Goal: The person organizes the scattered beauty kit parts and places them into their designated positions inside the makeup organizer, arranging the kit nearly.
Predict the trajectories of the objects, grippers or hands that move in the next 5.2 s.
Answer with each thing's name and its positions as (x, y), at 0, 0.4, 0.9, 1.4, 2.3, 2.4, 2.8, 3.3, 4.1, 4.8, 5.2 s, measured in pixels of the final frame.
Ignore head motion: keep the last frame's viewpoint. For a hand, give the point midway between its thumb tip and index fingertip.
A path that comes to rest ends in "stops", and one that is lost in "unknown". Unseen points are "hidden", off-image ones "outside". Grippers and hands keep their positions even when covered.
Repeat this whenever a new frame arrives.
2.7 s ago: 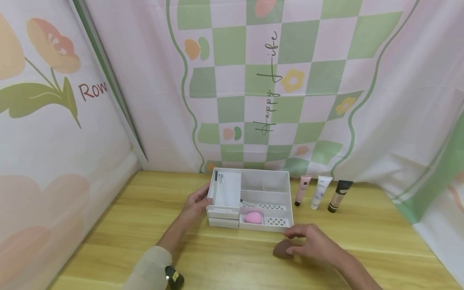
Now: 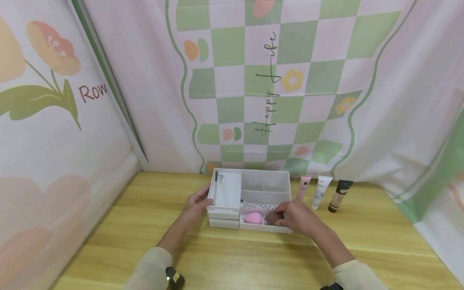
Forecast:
right hand: (284, 218) (285, 221) (284, 222) (285, 221) (299, 207) (304, 204) (329, 188) (364, 177) (354, 182) (350, 189) (356, 182)

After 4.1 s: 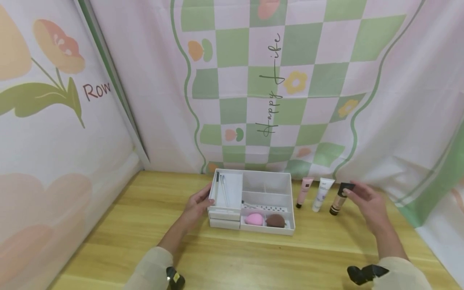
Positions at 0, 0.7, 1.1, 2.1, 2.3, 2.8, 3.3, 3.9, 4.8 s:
black and beige foundation tube: (341, 198) (341, 198) (346, 193) (350, 174) (344, 169) (328, 163) (309, 162) (284, 165) (259, 172)
right hand: (356, 185) (351, 192) (358, 185) (363, 162) (359, 158) (342, 152) (321, 151) (295, 152) (270, 161)

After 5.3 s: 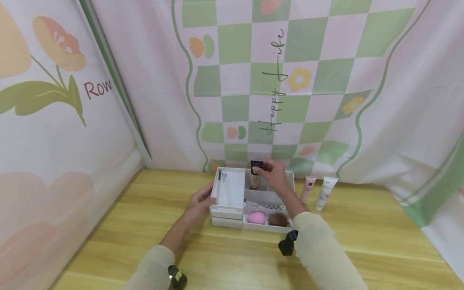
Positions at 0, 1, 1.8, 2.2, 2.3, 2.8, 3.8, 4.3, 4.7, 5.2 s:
right hand: (265, 167) (264, 175) (263, 176) (266, 173) (268, 171) (282, 162) (332, 159) (344, 170) (342, 180) (337, 183)

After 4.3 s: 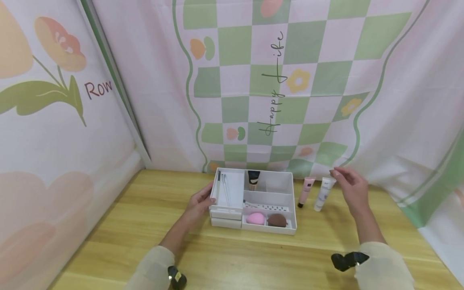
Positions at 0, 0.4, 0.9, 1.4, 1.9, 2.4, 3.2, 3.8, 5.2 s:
white cosmetic tube: (324, 193) (324, 193) (324, 194) (324, 194) (325, 193) (327, 188) (332, 174) (327, 163) (281, 168)
right hand: (342, 171) (341, 181) (335, 184) (335, 184) (335, 183) (338, 177) (345, 162) (339, 151) (291, 157)

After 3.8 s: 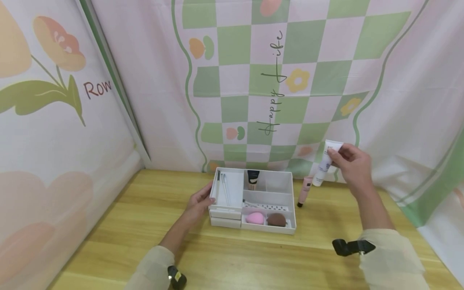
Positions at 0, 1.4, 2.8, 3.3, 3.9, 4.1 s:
white cosmetic tube: (326, 163) (280, 168) (273, 180) stops
right hand: (339, 150) (291, 157) (282, 175) (282, 175) (282, 174) (284, 172)

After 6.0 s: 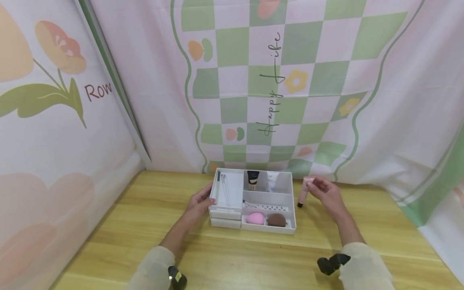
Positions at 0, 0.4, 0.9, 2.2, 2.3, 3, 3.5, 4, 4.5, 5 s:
pink cosmetic tube: (304, 192) (305, 191) (305, 190) (298, 169) (296, 169) (290, 176) (289, 179) (289, 181) stops
right hand: (317, 182) (316, 183) (318, 181) (311, 159) (309, 160) (302, 166) (302, 172) (302, 175) (300, 178) (298, 179)

